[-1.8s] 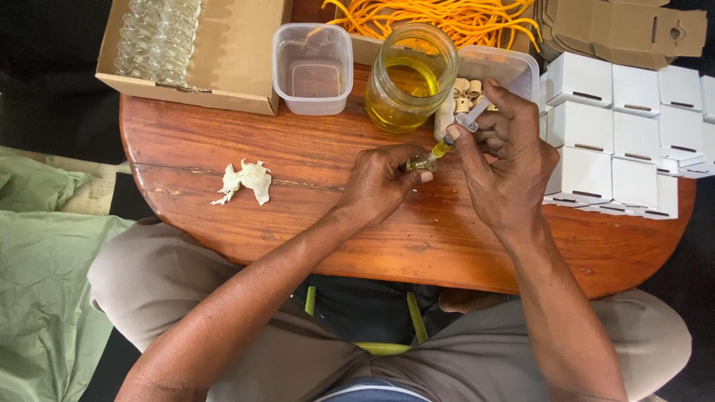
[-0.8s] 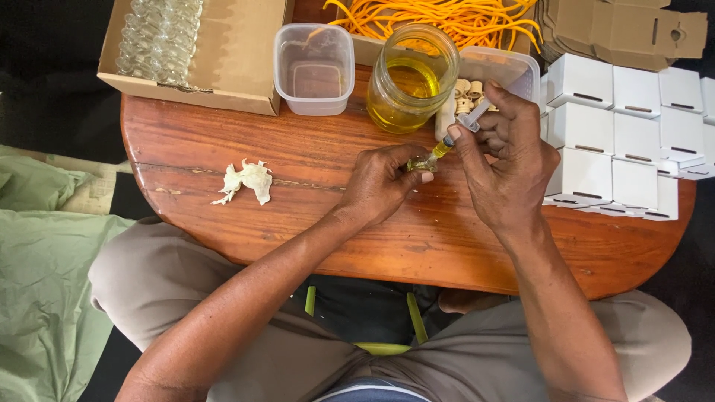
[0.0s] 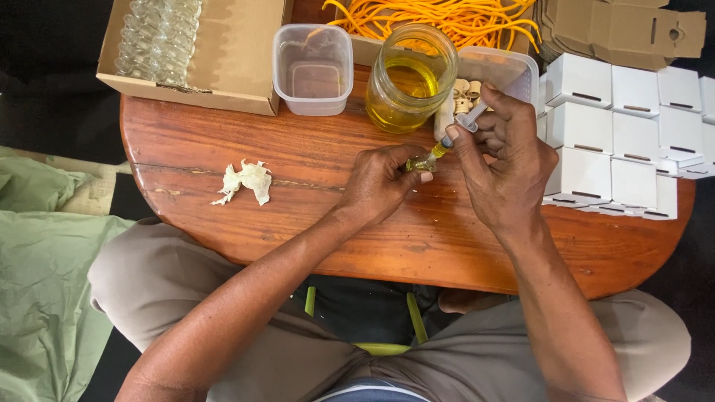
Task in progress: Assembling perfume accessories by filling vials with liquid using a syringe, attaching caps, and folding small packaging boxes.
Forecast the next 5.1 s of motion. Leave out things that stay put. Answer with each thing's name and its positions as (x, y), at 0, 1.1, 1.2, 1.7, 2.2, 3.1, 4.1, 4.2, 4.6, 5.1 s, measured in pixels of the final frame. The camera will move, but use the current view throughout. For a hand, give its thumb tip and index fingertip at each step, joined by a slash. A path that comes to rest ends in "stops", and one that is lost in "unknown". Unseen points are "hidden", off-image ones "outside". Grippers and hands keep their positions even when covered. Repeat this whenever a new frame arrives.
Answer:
right hand: (456, 126)/(488, 93) (458, 125)/(485, 94) (458, 124)/(485, 96) (457, 125)/(482, 94) (456, 125)/(478, 94) (457, 124)/(475, 94) (457, 123)/(468, 96) (455, 124)/(468, 94) (456, 124)/(469, 95) (456, 124)/(478, 88)

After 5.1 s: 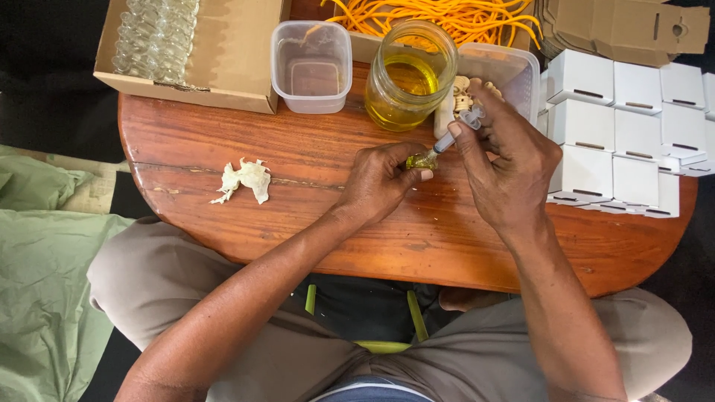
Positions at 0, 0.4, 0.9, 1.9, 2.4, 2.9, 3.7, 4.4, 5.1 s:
small glass vial: (419, 162) (420, 161) (419, 160) (408, 165) (404, 151) stops
clear plastic syringe: (457, 131) (458, 132) (455, 134) (339, 25) (434, 29) (445, 30) (420, 51) (409, 60) (423, 52)
left hand: (430, 170)/(429, 160) (430, 170)/(426, 160) (426, 168)/(428, 148) (428, 174)/(410, 175) (407, 166)/(405, 145) (359, 118)/(368, 102) (419, 79)/(416, 62) (397, 83)/(397, 73) (414, 80)/(407, 67)
right hand: (457, 122)/(479, 85) (458, 126)/(470, 99) (456, 126)/(461, 102) (347, 31)/outside (436, 30)/outside (449, 35)/(440, 10) (428, 39)/(421, 35) (429, 49)/(429, 64) (446, 25)/(434, 23)

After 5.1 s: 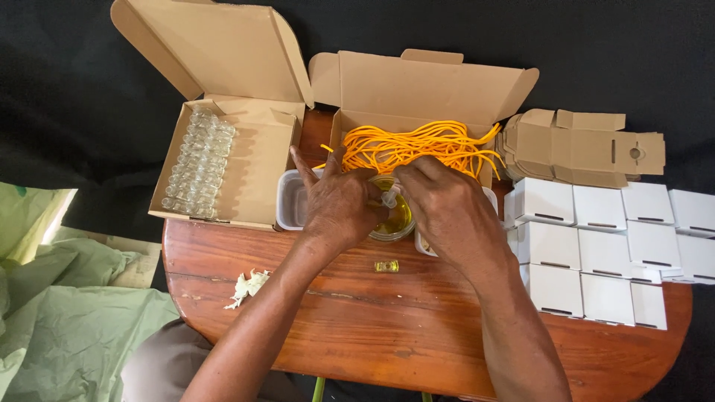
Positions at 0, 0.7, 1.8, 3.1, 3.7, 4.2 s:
clear plastic syringe: (390, 197) (402, 185) (396, 163) (393, 167) (393, 168) (392, 173)
left hand: (387, 213)/(384, 199) (400, 201)/(400, 195) (389, 197)/(382, 198) (389, 192)/(382, 195) (389, 192)/(384, 193) (350, 203)/(353, 197)
right hand: (401, 186)/(393, 184) (427, 157)/(413, 145) (400, 169)/(423, 103) (396, 172)/(406, 118) stops

